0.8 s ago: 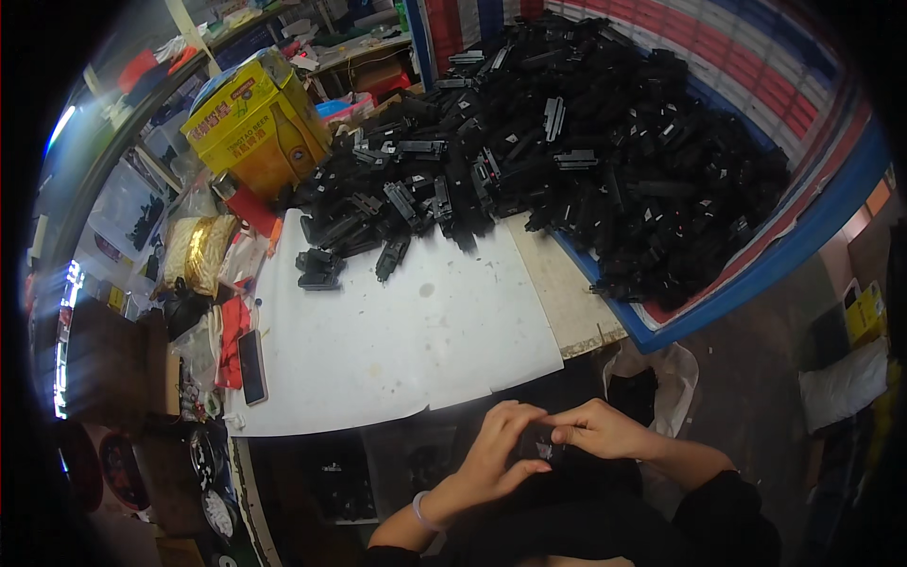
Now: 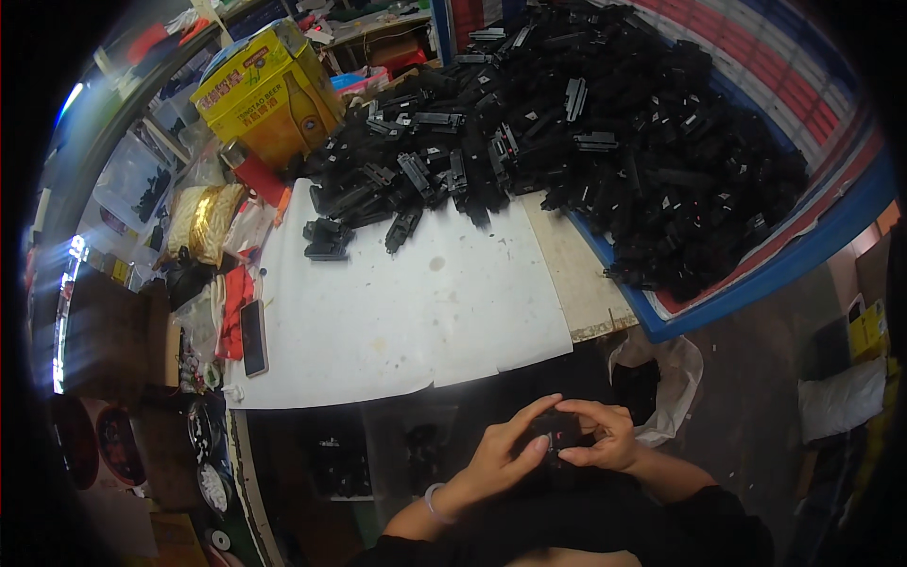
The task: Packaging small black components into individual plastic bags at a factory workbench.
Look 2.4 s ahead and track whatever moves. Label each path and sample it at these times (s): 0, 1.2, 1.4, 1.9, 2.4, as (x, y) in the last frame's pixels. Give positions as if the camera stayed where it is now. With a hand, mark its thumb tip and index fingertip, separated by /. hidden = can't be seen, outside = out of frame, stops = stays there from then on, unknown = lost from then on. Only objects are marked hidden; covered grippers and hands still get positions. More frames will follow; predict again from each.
small black plastic component: (556, 437) (537, 469) (532, 478) (515, 442) (481, 419)
left hand: (546, 439)/(552, 392) (536, 494)/(531, 442) (536, 501)/(526, 453) (506, 465)/(513, 405) (463, 418)/(484, 402)
right hand: (556, 456)/(557, 402) (549, 474)/(549, 438) (544, 483)/(543, 449) (534, 459)/(525, 421) (492, 438)/(476, 404)

